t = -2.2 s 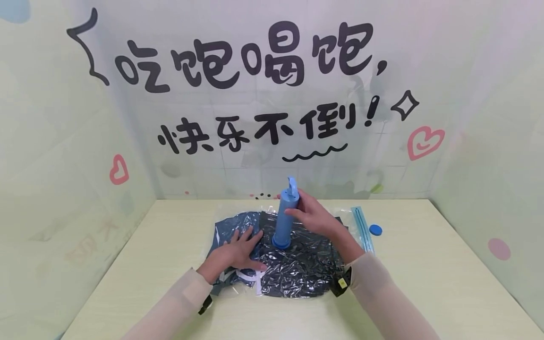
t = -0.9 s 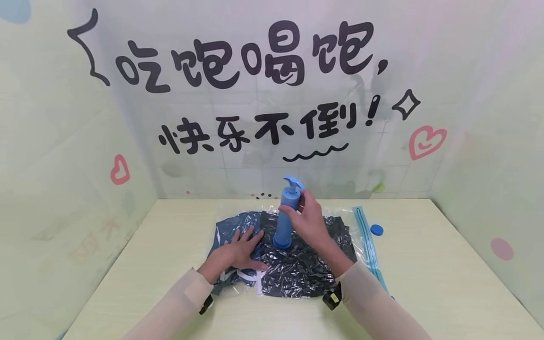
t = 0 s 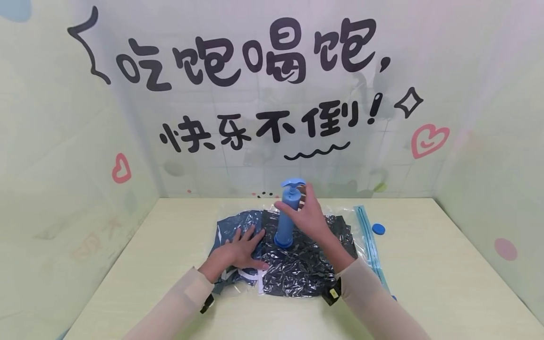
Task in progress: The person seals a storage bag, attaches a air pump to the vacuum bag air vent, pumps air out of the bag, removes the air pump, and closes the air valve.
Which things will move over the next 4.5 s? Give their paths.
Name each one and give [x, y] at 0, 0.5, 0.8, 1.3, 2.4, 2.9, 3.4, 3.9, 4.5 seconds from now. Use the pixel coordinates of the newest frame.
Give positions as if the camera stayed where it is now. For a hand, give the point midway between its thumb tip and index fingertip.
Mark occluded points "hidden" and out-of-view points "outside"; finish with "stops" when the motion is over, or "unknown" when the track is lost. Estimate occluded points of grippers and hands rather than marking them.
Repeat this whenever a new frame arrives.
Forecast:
blue hand air pump: [287, 214] [288, 213] [288, 214] [289, 213] [288, 214] [291, 214] [303, 210] [372, 204] [409, 240]
right hand: [279, 192] [278, 195] [279, 198] [282, 198] [279, 191] [285, 198] [304, 189] [356, 185] [391, 217]

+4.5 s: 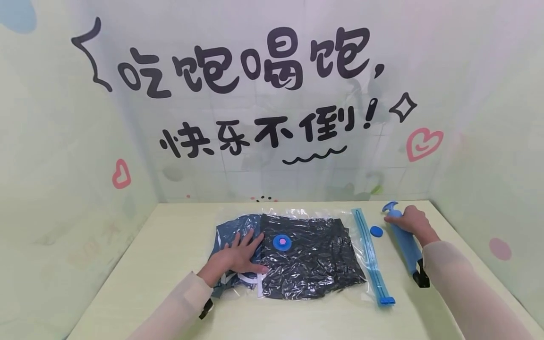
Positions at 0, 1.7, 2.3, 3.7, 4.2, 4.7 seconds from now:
round blue valve cap: [376, 231] [374, 222] [345, 210] [282, 241] stops
right hand: [388, 220] [364, 221] [334, 210] [273, 240] stops

